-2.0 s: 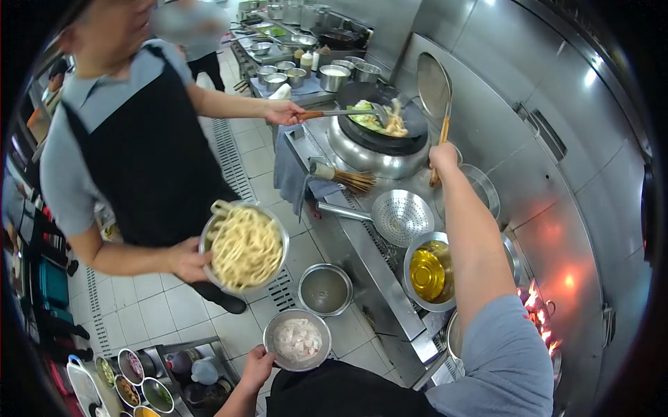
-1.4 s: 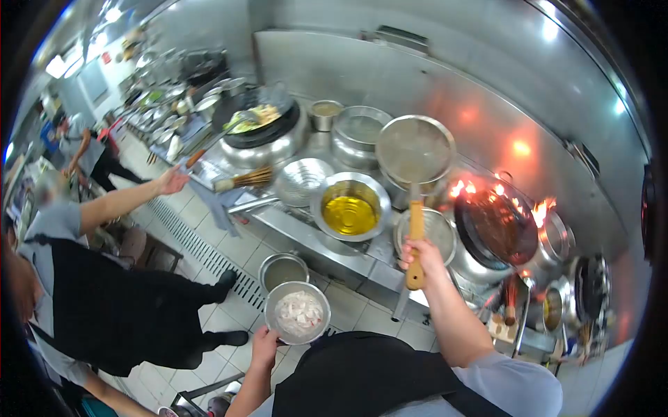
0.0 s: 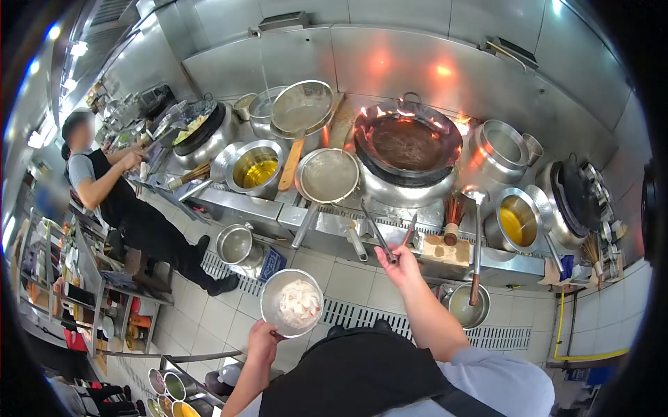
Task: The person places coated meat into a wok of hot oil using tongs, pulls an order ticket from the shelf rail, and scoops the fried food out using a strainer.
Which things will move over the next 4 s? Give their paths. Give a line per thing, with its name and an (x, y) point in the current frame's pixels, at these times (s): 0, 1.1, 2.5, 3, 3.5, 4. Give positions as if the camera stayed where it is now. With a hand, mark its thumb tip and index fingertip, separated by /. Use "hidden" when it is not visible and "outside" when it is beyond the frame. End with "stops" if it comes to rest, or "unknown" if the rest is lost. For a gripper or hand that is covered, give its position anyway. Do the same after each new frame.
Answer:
small steel bowl: (291, 303) (379, 179) (369, 140) (353, 154) (357, 146) (360, 150)
metal tongs: (384, 236) (446, 187) (407, 122) (421, 92) (416, 104) (428, 106)
left hand: (273, 323)/(277, 314) (359, 189)/(360, 188) (349, 149)/(350, 153) (338, 159)/(339, 164) (339, 156)/(337, 158) (343, 153)/(343, 158)
right hand: (393, 249)/(389, 245) (484, 211)/(492, 197) (440, 125)/(443, 114) (456, 94)/(458, 87) (449, 109)/(453, 99) (460, 110)/(465, 106)

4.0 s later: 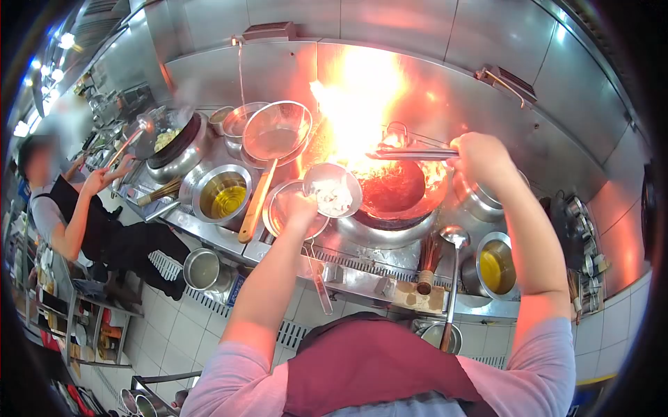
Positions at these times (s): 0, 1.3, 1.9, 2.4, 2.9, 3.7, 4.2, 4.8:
small steel bowl: (333, 191) (330, 186) (330, 190) (354, 184) (327, 181) (332, 185) (335, 180) (320, 187)
metal tongs: (415, 153) (409, 157) (434, 170) (398, 188) (427, 194) (431, 153) (431, 148) (396, 155)
left hand: (314, 195)/(314, 199) (311, 190)/(312, 193) (310, 196)/(313, 198) (332, 187)/(329, 188) (308, 185)/(304, 188) (308, 188)/(305, 188) (315, 186)/(312, 188) (302, 189)/(299, 192)
right hand: (453, 163)/(459, 157) (457, 173)/(461, 161) (456, 186)/(464, 181) (442, 200)/(450, 189) (462, 209)/(471, 201) (465, 166)/(472, 160) (466, 164)/(473, 156) (435, 165)/(447, 159)

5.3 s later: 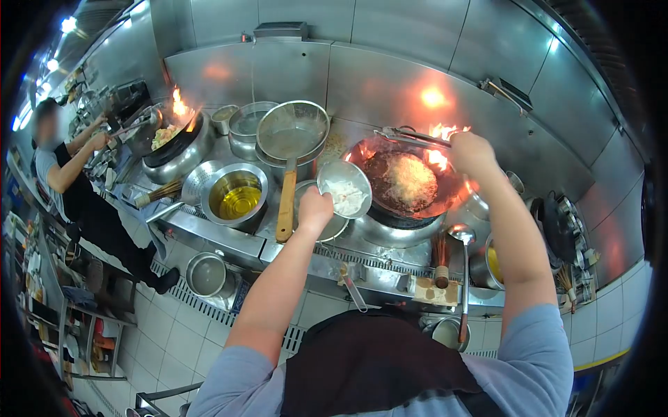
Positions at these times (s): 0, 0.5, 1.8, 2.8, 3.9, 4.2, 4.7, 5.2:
small steel bowl: (344, 189) (348, 192) (353, 189) (364, 176) (361, 177) (344, 185) (346, 182) (368, 168)
metal tongs: (421, 138) (416, 157) (432, 149) (409, 171) (411, 175) (424, 146) (416, 140) (437, 148)
left hand: (325, 193)/(322, 196) (329, 193)/(326, 196) (335, 192)/(327, 195) (344, 182)/(336, 182) (340, 184)/(334, 185) (325, 190)/(320, 191) (328, 191)/(326, 194) (351, 171)/(344, 172)
right hand: (451, 153)/(457, 150) (458, 172)/(462, 164) (473, 156)/(479, 151) (447, 178)/(450, 166) (449, 180)/(454, 166) (465, 153)/(470, 146) (440, 152)/(447, 150) (469, 158)/(475, 151)

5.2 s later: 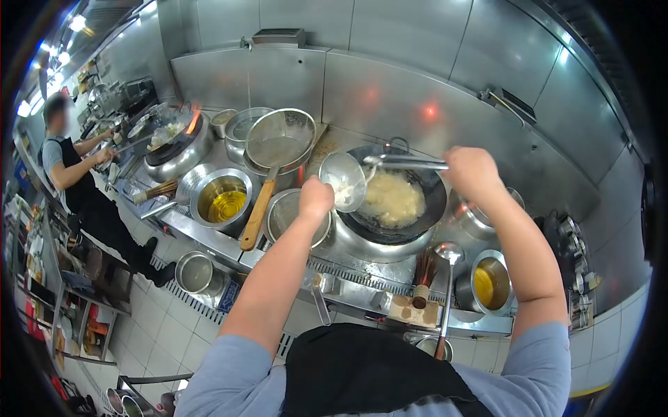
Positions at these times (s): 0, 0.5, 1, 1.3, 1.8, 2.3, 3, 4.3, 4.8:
small steel bowl: (342, 181) (335, 187) (362, 177) (328, 182) (323, 182) (347, 181) (365, 178) (301, 190) (229, 198)
metal tongs: (411, 163) (426, 155) (404, 183) (415, 178) (414, 172) (410, 183) (400, 204) (426, 301) (350, 268)
left hand: (324, 184)/(319, 184) (311, 195)/(307, 197) (336, 184)/(331, 184) (308, 186)/(303, 186) (302, 189)/(299, 188) (324, 185)/(320, 183) (346, 176)/(343, 174) (281, 212)/(284, 207) (211, 228)/(214, 219)
right hand: (447, 174)/(454, 167) (447, 169)/(455, 169) (441, 191)/(447, 181) (453, 188)/(462, 184) (447, 186)/(459, 181) (453, 200)/(460, 191) (432, 227)/(441, 221) (439, 331)/(451, 325) (363, 293)/(373, 297)

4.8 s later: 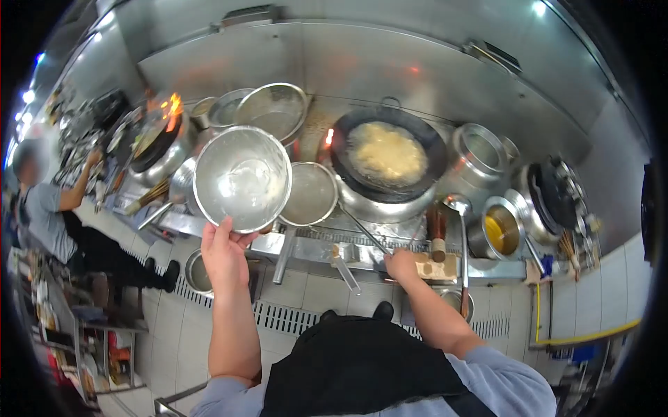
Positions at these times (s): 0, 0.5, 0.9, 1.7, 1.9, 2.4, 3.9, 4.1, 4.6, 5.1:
small steel bowl: (242, 179) (170, 301) (265, 409) outside hidden hidden hidden hidden hidden hidden
wire-handled mesh skimmer: (308, 194) (308, 194) (308, 194) hidden hidden hidden (310, 198) (309, 198) (406, 139) (396, 124)
left hand: (225, 217)/(226, 207) (178, 337)/(175, 329) outside outside outside outside (307, 382)/(307, 384) (272, 303)/(280, 301) (247, 209)/(263, 208) (249, 285)/(264, 282)
right hand: (384, 256)/(393, 258) (370, 306)/(374, 299) (384, 303)/(381, 297) (344, 364)/(338, 358) (337, 362)/(331, 355) (343, 327)/(340, 321) (336, 258)/(338, 260) (335, 261)/(335, 262) (492, 248)/(480, 246) (443, 169)/(441, 168)

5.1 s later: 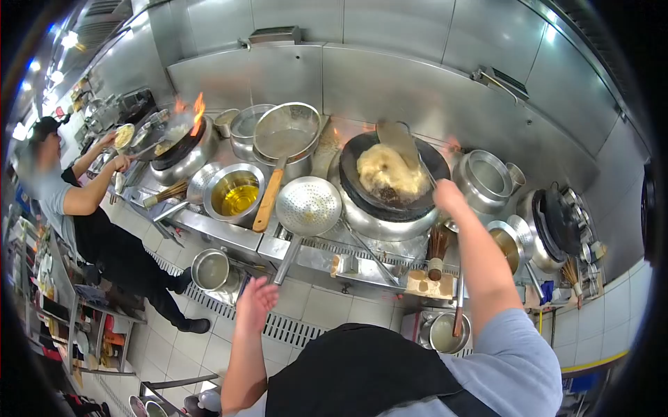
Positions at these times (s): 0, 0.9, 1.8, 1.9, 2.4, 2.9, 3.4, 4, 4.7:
wire-handled mesh skimmer: (399, 145) (411, 145) (405, 154) (405, 148) (396, 155) (415, 164) (399, 145) (422, 140) (456, 149)
left hand: (250, 279)/(265, 279) (277, 303)/(283, 302) (272, 324)/(277, 321) (272, 326)/(276, 324) (283, 317)/(288, 315) (283, 316)/(288, 315) (290, 302)/(293, 301) (260, 190)/(269, 191) (255, 186)/(259, 185)
right hand: (441, 189)/(439, 188) (456, 196)/(452, 196) (462, 197)/(459, 199) (465, 204)/(462, 202) (448, 219)/(445, 218) (464, 214)/(463, 215) (443, 197)/(438, 200) (476, 236)/(469, 238) (494, 248)/(488, 248)

